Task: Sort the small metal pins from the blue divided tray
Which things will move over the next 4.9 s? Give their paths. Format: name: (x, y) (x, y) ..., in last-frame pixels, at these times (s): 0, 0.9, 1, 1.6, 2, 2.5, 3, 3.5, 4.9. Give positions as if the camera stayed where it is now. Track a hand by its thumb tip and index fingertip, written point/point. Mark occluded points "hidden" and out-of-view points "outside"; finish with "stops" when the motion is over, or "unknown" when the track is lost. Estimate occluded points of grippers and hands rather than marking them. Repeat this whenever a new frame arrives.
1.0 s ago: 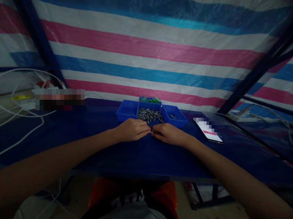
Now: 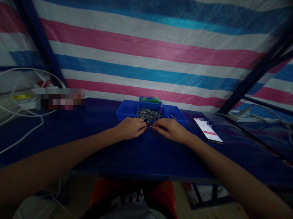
small metal pin: (151, 127) (172, 112) (172, 115) hidden hidden hidden hidden hidden hidden
left hand: (145, 128)/(145, 129) (137, 125)/(140, 130) (137, 125)/(139, 131) (139, 128)/(140, 131) (139, 129)/(140, 131) (139, 129)/(140, 131) (139, 129)/(141, 131) (139, 129)/(140, 131) (147, 129)/(145, 128)
right hand: (154, 129)/(152, 128) (173, 113)/(174, 115) (175, 113)/(176, 115) (153, 133)/(148, 126) (155, 131)/(154, 129) (157, 130)/(156, 130) (156, 133)/(155, 133) (156, 131)/(154, 127) (155, 131)/(154, 133)

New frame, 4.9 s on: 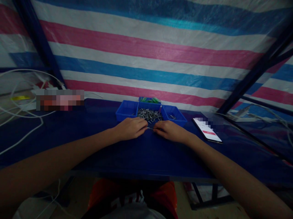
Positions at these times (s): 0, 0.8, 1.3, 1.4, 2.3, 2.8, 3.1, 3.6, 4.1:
left hand: (147, 129)/(145, 129) (148, 136)/(150, 134) (147, 132)/(145, 131) (147, 133)/(146, 131) (144, 129)/(143, 129) (145, 128)/(144, 128) (147, 130)/(147, 129) (145, 129)/(143, 129) (144, 128)/(142, 129)

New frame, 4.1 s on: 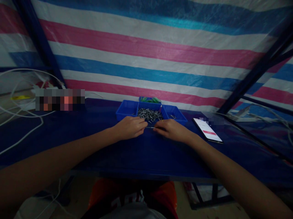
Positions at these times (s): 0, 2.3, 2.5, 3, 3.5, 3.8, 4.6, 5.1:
small metal pin: (150, 127) (171, 111) (170, 113) hidden hidden hidden hidden hidden
right hand: (154, 130)/(155, 132) (171, 112)/(172, 115) (172, 112)/(174, 115) (165, 116)/(165, 116) (160, 125)/(159, 126) (160, 126)/(160, 128) (159, 128)/(152, 128) (154, 130)/(152, 130)

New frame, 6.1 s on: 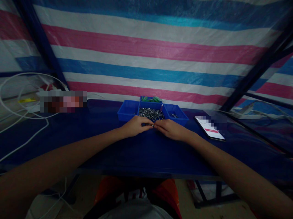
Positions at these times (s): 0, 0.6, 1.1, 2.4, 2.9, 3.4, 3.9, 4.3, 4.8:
left hand: (152, 127)/(155, 126) (149, 130)/(149, 129) (152, 126)/(153, 125) (148, 126)/(147, 128) (153, 128)/(151, 128) (148, 126)/(147, 127) (149, 130)/(147, 130) (148, 128)/(146, 128) (148, 124)/(147, 125)

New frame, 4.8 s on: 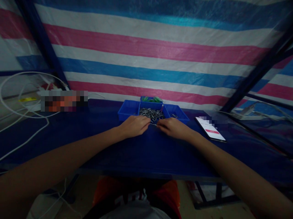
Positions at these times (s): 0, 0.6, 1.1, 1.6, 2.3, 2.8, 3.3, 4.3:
small metal pin: (154, 125) (155, 130) (154, 125) (152, 127) (152, 126) (152, 126) (153, 126) (156, 128)
left hand: (149, 125)/(147, 126) (153, 130)/(152, 130) (148, 125)/(147, 125) (149, 128)/(147, 128) (149, 129)/(147, 129) (149, 129)/(148, 129) (149, 129)/(147, 129) (153, 129)/(151, 128)
right hand: (158, 127)/(158, 129) (156, 132)/(157, 134) (158, 128)/(158, 130) (156, 129)/(154, 129) (157, 129)/(153, 128) (164, 131)/(162, 129) (156, 128)/(154, 128) (158, 131)/(159, 130)

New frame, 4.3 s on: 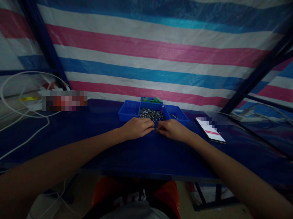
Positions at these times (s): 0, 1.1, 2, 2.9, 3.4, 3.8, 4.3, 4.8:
small metal pin: (156, 129) (154, 124) (155, 123) (157, 119) (174, 116) hidden hidden hidden
left hand: (153, 129)/(151, 128) (149, 126)/(148, 127) (151, 126)/(149, 126) (149, 124)/(148, 123) (147, 126)/(144, 126) stops
right hand: (158, 131)/(159, 131) (158, 125)/(157, 126) (158, 125)/(157, 126) (161, 122)/(161, 123) (176, 112)/(177, 112) (161, 125)/(160, 123) (160, 129)/(160, 125) (159, 129)/(159, 125)

